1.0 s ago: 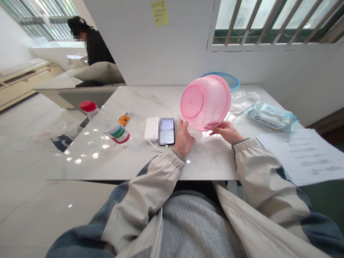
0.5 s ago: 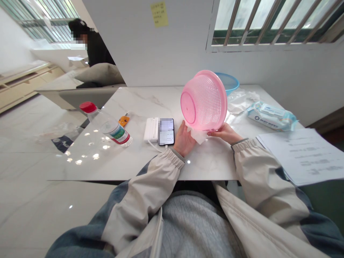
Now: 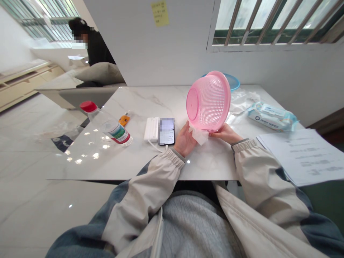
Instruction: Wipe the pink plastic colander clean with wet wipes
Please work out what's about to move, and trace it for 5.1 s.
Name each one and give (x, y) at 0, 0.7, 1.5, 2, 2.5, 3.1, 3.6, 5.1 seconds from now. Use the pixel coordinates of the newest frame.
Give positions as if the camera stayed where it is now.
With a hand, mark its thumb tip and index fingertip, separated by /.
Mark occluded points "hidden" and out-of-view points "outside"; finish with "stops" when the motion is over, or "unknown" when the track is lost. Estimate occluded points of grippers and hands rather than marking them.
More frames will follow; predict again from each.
pink plastic colander: (209, 102) (214, 102) (220, 104) (220, 106) (220, 108) (217, 110) (201, 113) (210, 110)
white wet wipe: (199, 135) (202, 136) (201, 136) (201, 137) (201, 138) (201, 140) (202, 143) (200, 144)
left hand: (188, 121)/(199, 119) (189, 122)/(198, 119) (190, 122)/(199, 120) (191, 123)/(200, 121) (191, 122)/(200, 122) (191, 122)/(200, 123) (190, 121)/(199, 120) (203, 135)/(195, 117)
right hand: (208, 135)/(206, 131) (208, 130)/(207, 123) (221, 116)/(219, 111) unknown

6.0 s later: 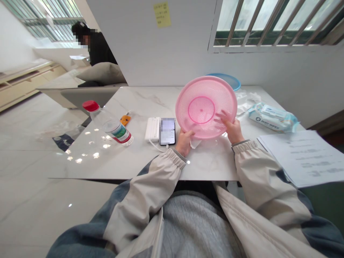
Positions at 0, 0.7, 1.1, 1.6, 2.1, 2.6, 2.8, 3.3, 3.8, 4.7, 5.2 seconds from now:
pink plastic colander: (206, 108) (208, 108) (208, 108) (207, 108) (208, 108) (210, 108) (210, 108) (211, 107) stops
white wet wipe: (195, 143) (197, 145) (197, 146) (197, 146) (198, 145) (200, 144) (201, 145) (203, 145) (205, 146) (198, 140) (187, 131)
left hand: (196, 133)/(192, 123) (199, 137)/(198, 127) (199, 137)/(198, 127) (198, 137)/(198, 127) (199, 137)/(198, 127) (201, 137)/(201, 129) (202, 137)/(202, 129) (202, 136)/(202, 130) (204, 134)/(205, 134) (204, 131)/(193, 140) (200, 128)/(196, 128)
right hand: (220, 117)/(219, 110) (222, 118)/(223, 108) (222, 119)/(222, 108) (222, 119)/(221, 108) (222, 119)/(222, 109) (225, 117)/(224, 107) (225, 117)/(224, 107) (226, 117)/(225, 108) (227, 117)/(225, 108) (225, 117)/(225, 110) (222, 120)/(223, 112)

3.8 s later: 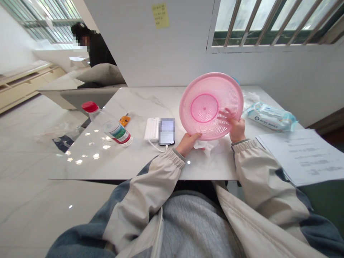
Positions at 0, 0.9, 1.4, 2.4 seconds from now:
white wet wipe: (205, 145) (197, 140) (186, 131) (184, 127)
left hand: (203, 134)/(205, 134) (203, 130)/(193, 140) (199, 128)/(195, 127) (197, 126)/(191, 123)
right hand: (226, 116)/(224, 108) (224, 117)/(224, 110) (221, 120)/(222, 111) (221, 122)/(221, 114)

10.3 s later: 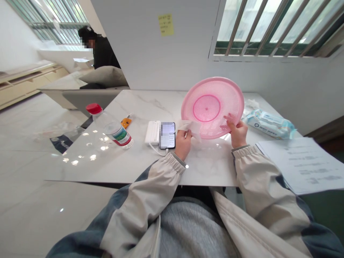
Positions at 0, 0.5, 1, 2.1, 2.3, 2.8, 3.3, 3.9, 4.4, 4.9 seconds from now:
pink plastic colander: (212, 108) (216, 106) (227, 115) (230, 121) (232, 119) (223, 112) (224, 110) (224, 113) (222, 112) (222, 111)
white wet wipe: hidden (187, 126) (193, 134) (192, 139) (191, 141) (190, 135) stops
right hand: (227, 120)/(228, 116) (229, 119)/(230, 115) (228, 121)/(227, 116) (231, 118)/(227, 117) (223, 123)/(219, 121) (225, 121)/(223, 118) (226, 121)/(222, 118) (224, 123)/(222, 119) (225, 121)/(222, 118) (219, 126)/(215, 121)

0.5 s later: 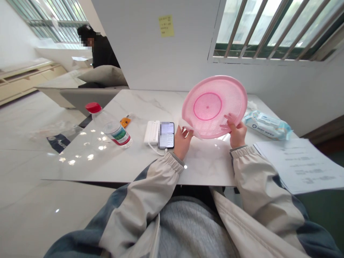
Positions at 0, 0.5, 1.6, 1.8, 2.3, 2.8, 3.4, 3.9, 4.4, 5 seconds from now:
pink plastic colander: (214, 107) (225, 116) (229, 122) (230, 120) (222, 113) (223, 112) (223, 114) (221, 113) (220, 112) (211, 108)
white wet wipe: (186, 126) (192, 135) (191, 140) (190, 141) (189, 135) (191, 136) (191, 136) (190, 136) (189, 136) (186, 134)
left hand: (195, 131)/(192, 126) (202, 137)/(201, 134) (196, 140)/(198, 145) (200, 138)/(201, 145) (198, 132)/(197, 143) (199, 134)/(197, 142) (199, 133)/(199, 143) (198, 133)/(198, 142) (199, 132)/(199, 142) (196, 129)/(197, 140)
right hand: (227, 120)/(229, 116) (226, 122)/(225, 117) (229, 119)/(225, 118) (222, 124)/(218, 122) (224, 122)/(222, 119) (225, 122)/(221, 119) (222, 124)/(220, 120) (224, 122)/(220, 119) (217, 127)/(214, 122) (217, 125)/(214, 123)

